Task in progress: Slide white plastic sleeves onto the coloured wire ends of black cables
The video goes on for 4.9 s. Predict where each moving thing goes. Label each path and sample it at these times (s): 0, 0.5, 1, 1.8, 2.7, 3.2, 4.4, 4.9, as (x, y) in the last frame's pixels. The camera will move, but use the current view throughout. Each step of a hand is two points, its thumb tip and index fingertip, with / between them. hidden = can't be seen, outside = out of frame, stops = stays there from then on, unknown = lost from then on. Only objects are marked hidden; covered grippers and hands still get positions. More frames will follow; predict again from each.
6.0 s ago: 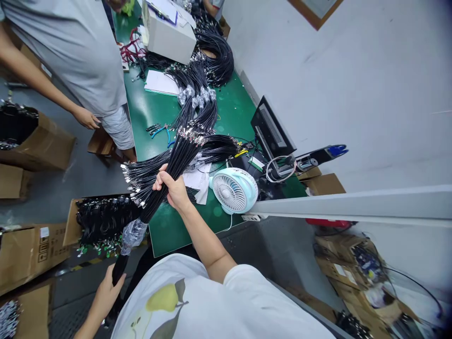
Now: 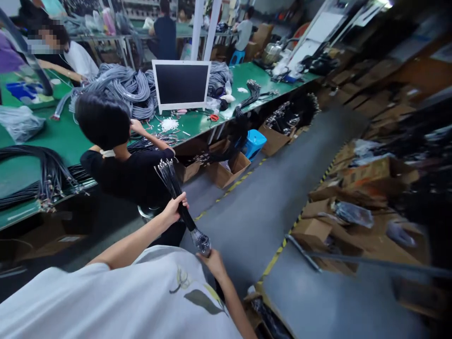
black cable bundle with plastic wrap: (201, 242) (216, 172) (204, 141) (175, 131) (179, 129) stops
left hand: (188, 191)/(183, 197) (194, 145)/(193, 146) (178, 127)/(178, 126) (156, 111)/(153, 112) (144, 129)/(147, 134) (150, 131)/(150, 134) (161, 126)/(162, 124) (163, 131)/(162, 127)
right hand: (197, 253)/(200, 255) (218, 182)/(219, 186) (211, 148)/(210, 151) (182, 129)/(182, 129) (149, 130)/(144, 130) (158, 126)/(153, 125) (168, 122)/(170, 125) (167, 120)/(167, 124)

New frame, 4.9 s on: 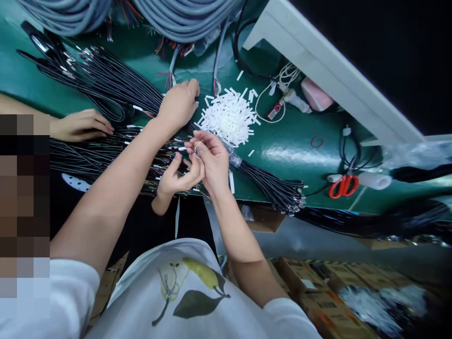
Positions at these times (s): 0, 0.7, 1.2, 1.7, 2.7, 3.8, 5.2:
black cable with coloured wire ends: (194, 151) (187, 144) (190, 128) (166, 124) (161, 149) (171, 161) (172, 164)
left hand: (194, 108)/(196, 100) (186, 85)/(181, 85) (155, 94)/(168, 99) (167, 131)/(169, 146) (166, 150)/(162, 148) (169, 151)/(163, 161) (161, 157)/(160, 159)
right hand: (195, 138)/(195, 133) (180, 127)/(185, 126) (199, 111)/(198, 109) (182, 118)/(173, 112) (156, 157)/(156, 167) (165, 160)/(168, 157) (174, 160)/(175, 166)

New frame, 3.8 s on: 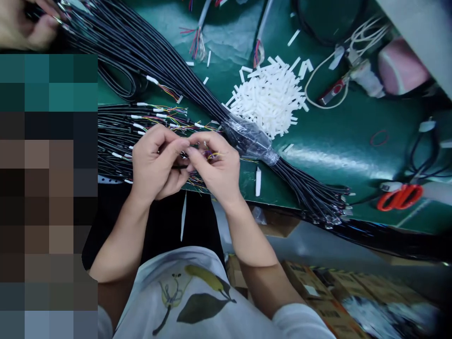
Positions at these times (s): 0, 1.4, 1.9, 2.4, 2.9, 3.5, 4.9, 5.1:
left hand: (191, 136)/(181, 149) (179, 144)/(176, 148) (184, 153)/(175, 143) (183, 154)/(179, 146) (179, 153)/(180, 147) (177, 151)/(179, 143) (183, 151)/(182, 145) (180, 148)/(182, 142)
right hand: (185, 149)/(188, 145) (195, 150)/(195, 158) (191, 149)/(191, 155) (191, 151)/(191, 156) (192, 151)/(191, 158) (191, 152)/(189, 159) (188, 147)/(188, 152) (190, 145)/(189, 150)

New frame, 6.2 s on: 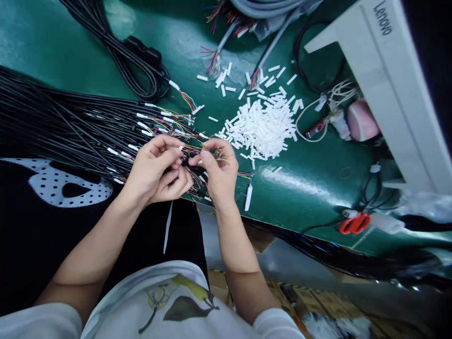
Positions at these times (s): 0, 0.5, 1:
right hand: (199, 151)/(201, 147) (215, 141)/(206, 141) (212, 151)/(205, 141)

